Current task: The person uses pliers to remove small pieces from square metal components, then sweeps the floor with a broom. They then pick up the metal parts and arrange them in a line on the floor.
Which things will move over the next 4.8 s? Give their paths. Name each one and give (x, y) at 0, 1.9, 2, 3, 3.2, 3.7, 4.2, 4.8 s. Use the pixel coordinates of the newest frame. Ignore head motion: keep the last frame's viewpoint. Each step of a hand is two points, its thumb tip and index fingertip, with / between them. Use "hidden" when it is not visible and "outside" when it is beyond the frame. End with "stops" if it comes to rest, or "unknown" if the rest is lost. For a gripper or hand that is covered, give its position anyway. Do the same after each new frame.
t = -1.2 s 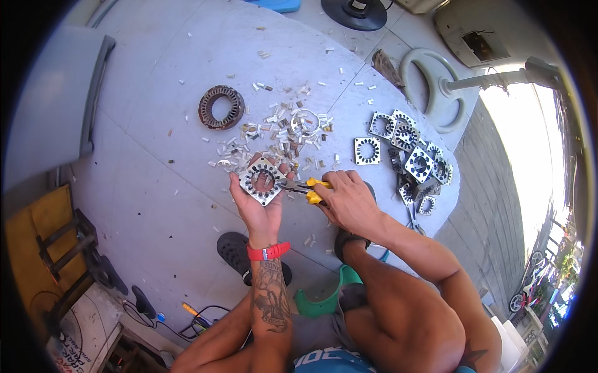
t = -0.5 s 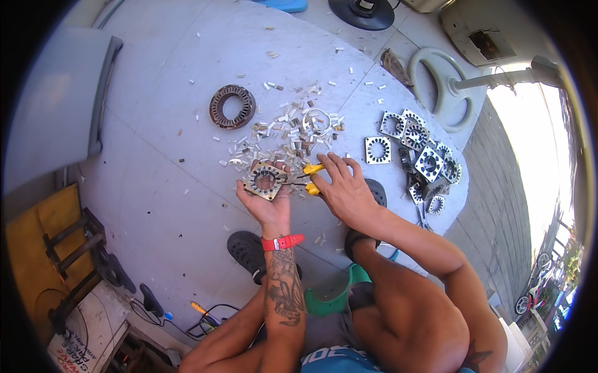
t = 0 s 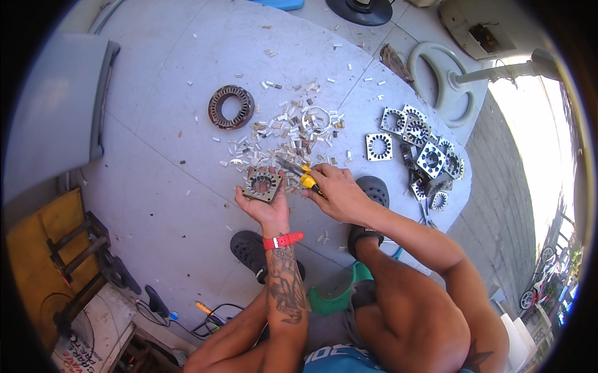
yellow-handled pliers: (305, 178) (306, 191) (308, 182) (303, 191) (306, 177) (317, 180) (319, 176) (314, 178)
left hand: (235, 187)/(249, 169) (231, 187)/(243, 175) (231, 188)/(243, 176) (243, 190)/(252, 167) (236, 189)/(251, 172) (252, 182)/(261, 173) (260, 180)/(266, 173) (258, 179)/(263, 173)
right hand: (307, 194)/(310, 180) (309, 210)/(314, 201) (307, 203)/(311, 196) (317, 203)/(316, 189) (303, 196)/(308, 189) (335, 194)/(322, 177) (337, 187)/(325, 172) (328, 187)/(321, 173)

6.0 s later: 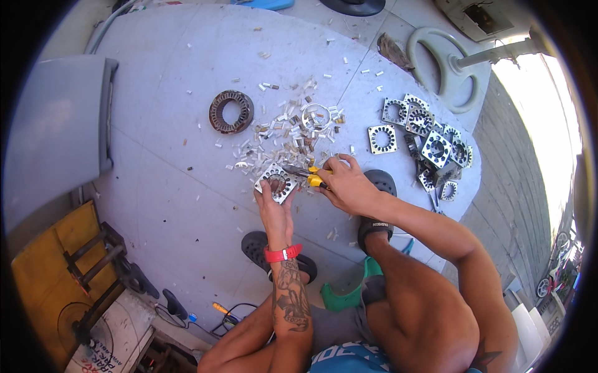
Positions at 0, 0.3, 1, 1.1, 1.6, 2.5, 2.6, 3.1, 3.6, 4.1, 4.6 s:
yellow-handled pliers: (312, 176) (315, 182) (313, 187) (313, 188) (319, 192) (323, 174) (320, 179) (318, 183) (317, 186) (323, 172) (321, 178)
left hand: (261, 182)/(266, 178) (261, 185)/(265, 180) (263, 192)/(265, 186) (266, 192)/(267, 187) (264, 192)/(276, 186) (262, 190)/(274, 185) (262, 190)/(274, 186) (261, 188)/(277, 191) (262, 188)/(275, 188) (260, 188)/(270, 185) (265, 189)/(278, 188)
right hand: (327, 190)/(322, 178) (332, 190)/(326, 177) (328, 197)/(321, 184) (328, 198)/(322, 184) (320, 202)/(320, 197) (325, 193)/(324, 181) (330, 191)/(325, 177) (327, 193)/(325, 179) (332, 193)/(327, 179) (324, 187)/(325, 175) (325, 194)/(321, 181)

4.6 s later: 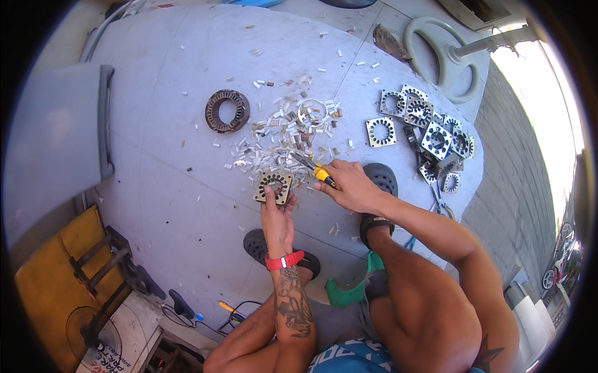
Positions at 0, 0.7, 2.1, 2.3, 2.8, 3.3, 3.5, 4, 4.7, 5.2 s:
yellow-handled pliers: (320, 173) (319, 176) (310, 181) (313, 178) (304, 174) (346, 149) (406, 168) (419, 220) (454, 209) (439, 208)
square metal stator core: (273, 187) (272, 185) (273, 182) (271, 182) (265, 185) (256, 197) (261, 193) (382, 130) (415, 183) (417, 187)
square metal stator core: (380, 131) (380, 131) (380, 131) (380, 131) (380, 131) (380, 131) (380, 131) (386, 132) (417, 187) (418, 191)
left hand: (264, 187)/(277, 185) (272, 188)/(276, 181) (271, 193)/(272, 181) (272, 192)/(271, 181) (260, 196)/(264, 184) (238, 196)/(254, 192) (257, 187)/(263, 187) (382, 148)/(381, 131) (400, 190)/(408, 187) (410, 195)/(415, 192)
right hand: (325, 190)/(320, 177) (328, 188)/(325, 174) (325, 194)/(321, 180) (327, 186)/(322, 172) (310, 185)/(310, 166) (342, 166)/(346, 158) (396, 182)/(405, 177) (414, 230)/(423, 222) (443, 215)/(451, 212) (429, 217)/(450, 198)

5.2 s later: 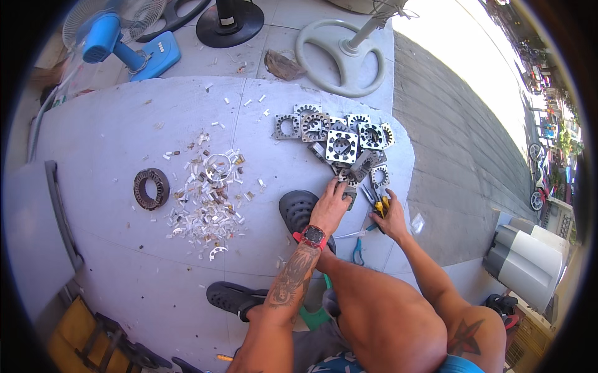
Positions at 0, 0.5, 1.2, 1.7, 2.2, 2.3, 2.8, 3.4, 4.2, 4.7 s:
round rusty stator ring: (151, 188) (151, 188) (151, 188) (151, 188) (152, 187) (153, 187) (150, 217) (157, 261) (164, 263) (164, 267)
teal-handled scissors: (362, 234) (357, 232) (365, 231) (366, 229) (372, 226) stops
left hand: (341, 205)/(345, 200) (292, 163)/(291, 149) (259, 143)/(260, 133) (219, 167)/(214, 156) (170, 193)/(157, 189) (171, 191)/(158, 187) (139, 225)/(144, 214) (171, 259)/(155, 266) (174, 266)/(160, 266) (185, 209)/(197, 187)
right hand: (374, 215)/(389, 189) (352, 247)/(349, 235) (368, 231)/(366, 226) (366, 231)/(366, 225) (383, 224)/(388, 216) (391, 225)/(396, 213) (389, 223)/(399, 207) (386, 224)/(395, 210) (372, 214)/(381, 208) (259, 236)/(234, 208)

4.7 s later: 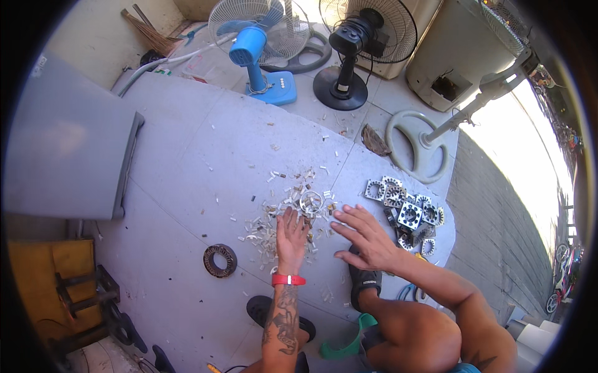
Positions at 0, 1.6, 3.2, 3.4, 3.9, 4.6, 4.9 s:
stick broom: (149, 35) (149, 35) (149, 35) (149, 35) (149, 35) (142, 35) (90, 31)
left hand: (278, 220)/(289, 209) outside unknown
right hand: (342, 257)/(337, 229) (62, 291)/(77, 275) (144, 8)/(156, 13) (132, 9)/(142, 13) (122, 25)/(129, 22) (122, 25)/(128, 19) unknown

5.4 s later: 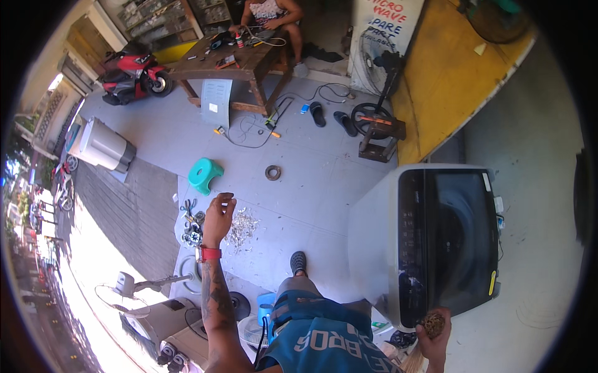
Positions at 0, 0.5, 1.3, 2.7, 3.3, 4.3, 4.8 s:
stick broom: (420, 340) (339, 247) (200, 261) (270, 215) (259, 232) (274, 185) (269, 226)
left hand: (236, 202)/(232, 197) (226, 234)/(225, 230) (195, 240)/(197, 236) (319, 198)/(322, 203) (336, 191)/(339, 197) (336, 215)/(339, 219) (336, 219)/(339, 226)
right hand: (415, 329)/(431, 313) (300, 229)/(307, 216) (227, 237)/(217, 227) (291, 198)/(277, 196) (276, 207)/(262, 211) (298, 205)/(292, 195) (297, 245)/(295, 238)

